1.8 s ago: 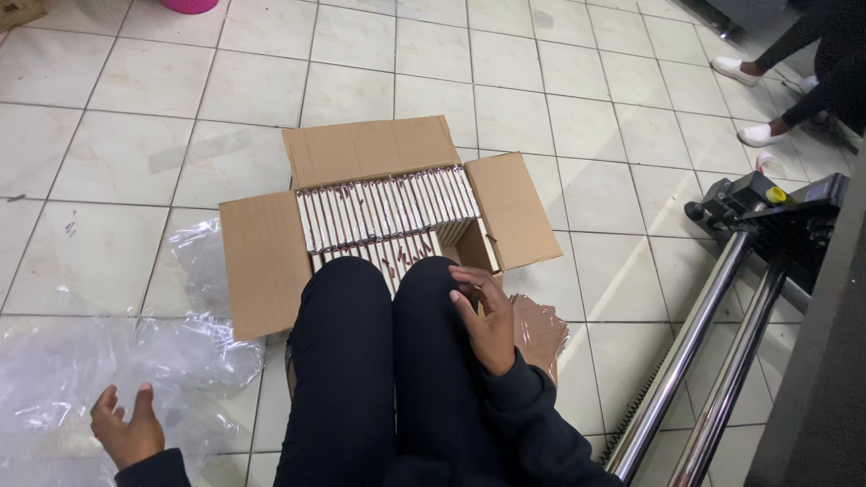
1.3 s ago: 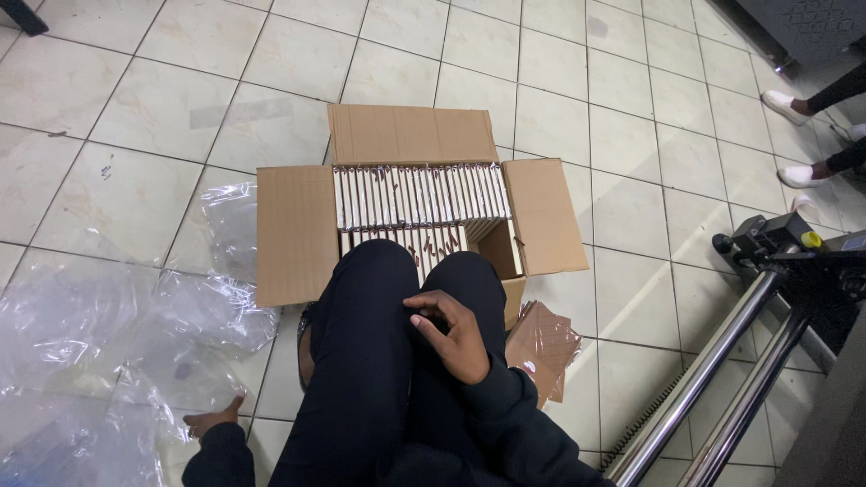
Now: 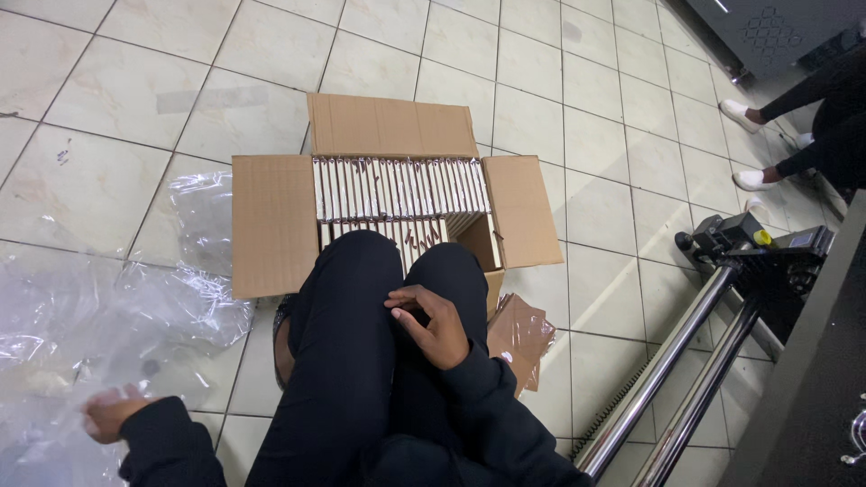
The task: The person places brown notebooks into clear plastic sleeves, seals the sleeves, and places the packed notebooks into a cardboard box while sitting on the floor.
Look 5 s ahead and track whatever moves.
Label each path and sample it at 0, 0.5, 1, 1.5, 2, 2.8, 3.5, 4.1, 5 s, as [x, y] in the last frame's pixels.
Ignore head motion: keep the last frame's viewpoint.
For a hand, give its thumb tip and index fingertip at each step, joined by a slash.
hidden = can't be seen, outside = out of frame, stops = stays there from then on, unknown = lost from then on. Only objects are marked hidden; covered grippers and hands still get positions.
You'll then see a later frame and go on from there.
clear plastic sleeve: [115, 379] [327, 325] [399, 374] [402, 339] [406, 312] [370, 312] [192, 233] [390, 293] [390, 297]
left hand: [87, 402]/[86, 407] [323, 357]/[321, 349] [351, 374]/[346, 377] [346, 331]/[346, 324] [343, 333]/[339, 302] [281, 310]/[276, 301] [166, 299]/[111, 315] [411, 351]/[416, 346] [405, 360]/[418, 353]
right hand: [393, 311]/[389, 297] [459, 304]/[440, 270] [546, 358]/[495, 314] [471, 303]/[467, 301] [494, 302]/[490, 303] [452, 321]/[456, 318] [432, 352]/[452, 308] [444, 350]/[452, 320] [459, 347]/[462, 325]

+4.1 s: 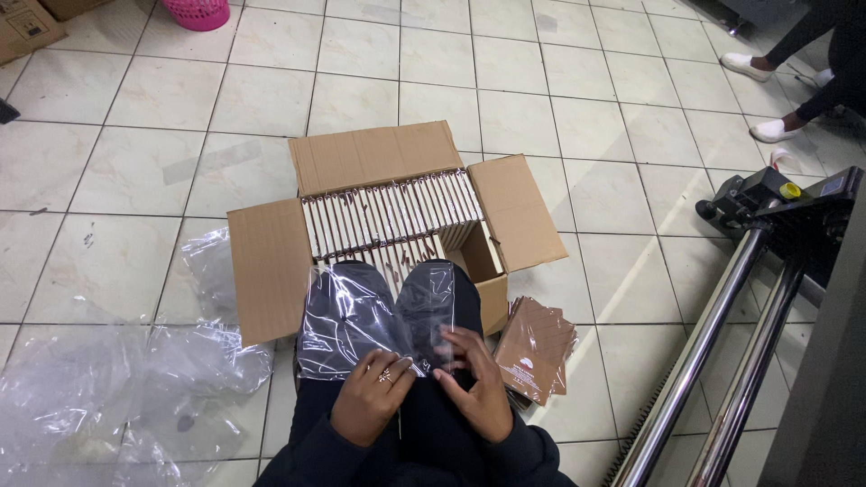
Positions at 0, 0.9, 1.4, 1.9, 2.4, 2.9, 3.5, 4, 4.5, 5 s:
clear plastic sleeve: [376, 321] [375, 324] [371, 327] [379, 334] [376, 335] [369, 336] [364, 329] [355, 342] [357, 345] [364, 343]
left hand: [408, 374]/[412, 368] [400, 385]/[413, 375] [404, 379]/[413, 374] [405, 386]/[415, 379] [411, 384]/[418, 381] [410, 384]/[416, 382] [404, 378]/[417, 364] [408, 380]/[418, 370] [412, 381]/[419, 373] [423, 386]/[419, 371]
right hand: [437, 369]/[440, 337] [452, 363]/[452, 341] [441, 369]/[454, 338] [451, 362]/[460, 347] [453, 356]/[456, 341] [455, 355]/[449, 350] [446, 361]/[450, 360] [431, 368]/[434, 365] [425, 372]/[419, 379] [435, 376]/[440, 388]

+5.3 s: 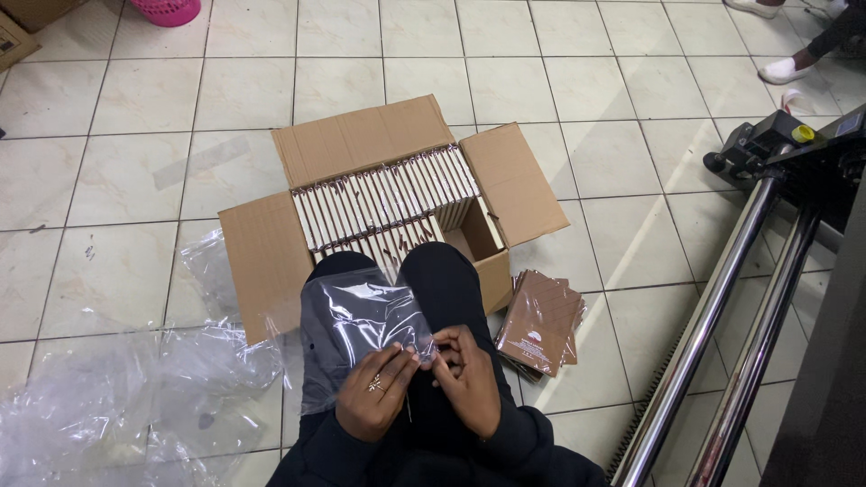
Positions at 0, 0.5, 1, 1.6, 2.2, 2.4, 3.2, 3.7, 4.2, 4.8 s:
clear plastic sleeve: [361, 335] [357, 338] [374, 332] [418, 335] [424, 380] [403, 377] [414, 373] [415, 370] [395, 345] [358, 333]
left hand: [409, 372]/[417, 358] [413, 375]/[420, 360] [404, 378]/[412, 368] [353, 379]/[360, 379] [321, 414]/[323, 405] [308, 372]/[323, 373] [323, 390]/[337, 389] [315, 394]/[326, 389] [282, 344]/[234, 332] [377, 376]/[382, 360]
right hand: [432, 352]/[433, 346] [429, 351]/[420, 360] [454, 346]/[444, 352] [509, 323]/[503, 334] [540, 335]/[556, 332] [537, 326]/[537, 312] [474, 321]/[488, 347] [500, 319]/[495, 328] [498, 318]/[494, 322] [410, 378]/[404, 342]

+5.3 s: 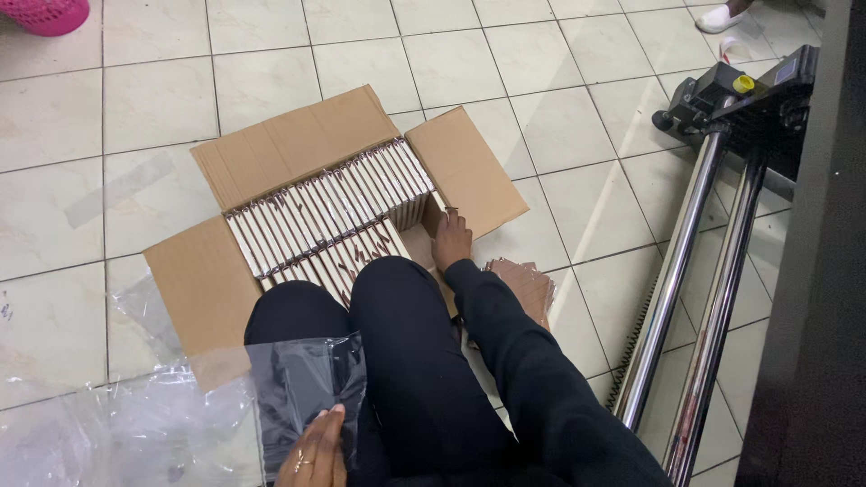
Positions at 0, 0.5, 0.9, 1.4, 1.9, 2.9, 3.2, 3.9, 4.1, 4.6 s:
clear plastic sleeve: [291, 399] [312, 374] [286, 379] [267, 376] [238, 385] [256, 342] [245, 341] [277, 331] [289, 332] [281, 323]
brown notebook with logo: [444, 214] [441, 217] [422, 228] [434, 221] [382, 352] [454, 356] [455, 314] [437, 390] [432, 389] [424, 380]
left hand: [333, 431]/[342, 408] [352, 441]/[355, 430] [338, 417]/[331, 411] [298, 423]/[302, 410] [247, 413]/[245, 410] [284, 388]/[286, 381] [289, 370]/[284, 356] [316, 383]/[315, 363] [327, 388]/[332, 365] [329, 380]/[337, 357]
right hand: [435, 239]/[444, 216] [445, 233]/[434, 217] [430, 240]/[428, 232] [447, 227]/[445, 212] [400, 432]/[380, 409] [515, 350]/[508, 310] [512, 345]/[509, 303] [493, 368]/[481, 343] [487, 373]/[473, 346] [480, 365]/[474, 344]

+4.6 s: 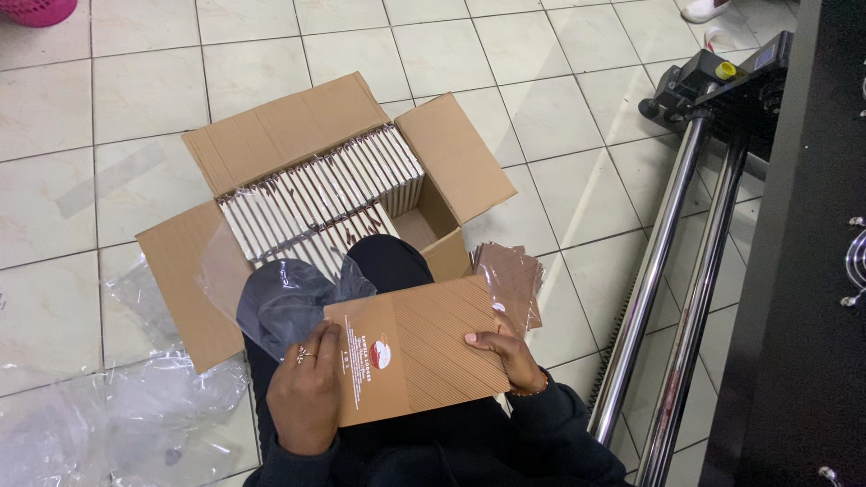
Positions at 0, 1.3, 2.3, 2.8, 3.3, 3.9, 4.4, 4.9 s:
clear plastic sleeve: [277, 291] [258, 269] [256, 258] [226, 310] [136, 387] [150, 366] [167, 347] [191, 325]
brown notebook with logo: [417, 349] [391, 322] [362, 329] [339, 357] [271, 394] [278, 382] [290, 381] [308, 379]
left hand: [324, 346]/[332, 324] [328, 336]/[316, 332] [324, 320]/[331, 308] [300, 340]/[306, 329] [242, 384]/[245, 384] [260, 369]/[250, 373] [264, 369]/[266, 371] [277, 360]/[275, 355]
right hand: [471, 334]/[465, 316] [445, 339]/[453, 307] [410, 380]/[417, 337] [389, 398]/[387, 353] [400, 257]/[389, 233] [365, 277]/[358, 277] [353, 392]/[338, 341] [379, 421]/[353, 370]

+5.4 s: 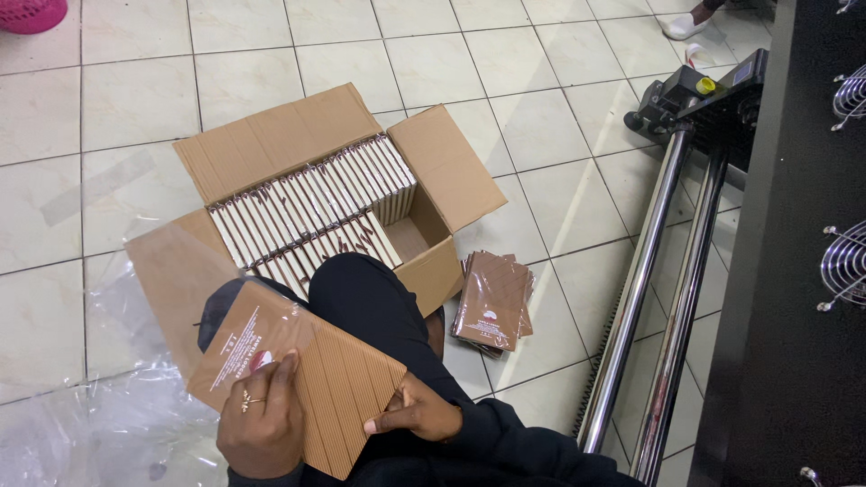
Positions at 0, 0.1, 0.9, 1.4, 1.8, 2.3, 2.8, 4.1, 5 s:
clear plastic sleeve: [203, 318] [217, 313] [309, 325] [342, 314] [387, 297] [365, 319] [333, 337] [339, 318] [344, 311]
brown notebook with logo: [298, 379] [298, 371] [312, 325] [342, 311] [387, 295] [365, 316] [333, 334] [339, 311] [344, 309]
left hand: [277, 367]/[291, 353] [292, 372]/[304, 353] [387, 381]/[387, 368] [400, 382]/[399, 370] [382, 400]/[386, 399] [352, 410]/[332, 374] [342, 419]/[342, 414] [369, 413]/[362, 392] [318, 405]/[319, 406]
right hand: [366, 429]/[348, 374] [365, 425]/[355, 388] [373, 392]/[409, 392] [380, 377]/[377, 356] [398, 383]/[389, 356] [351, 403]/[340, 396] [351, 442]/[327, 427] [375, 394]/[361, 385] [405, 367]/[409, 364]

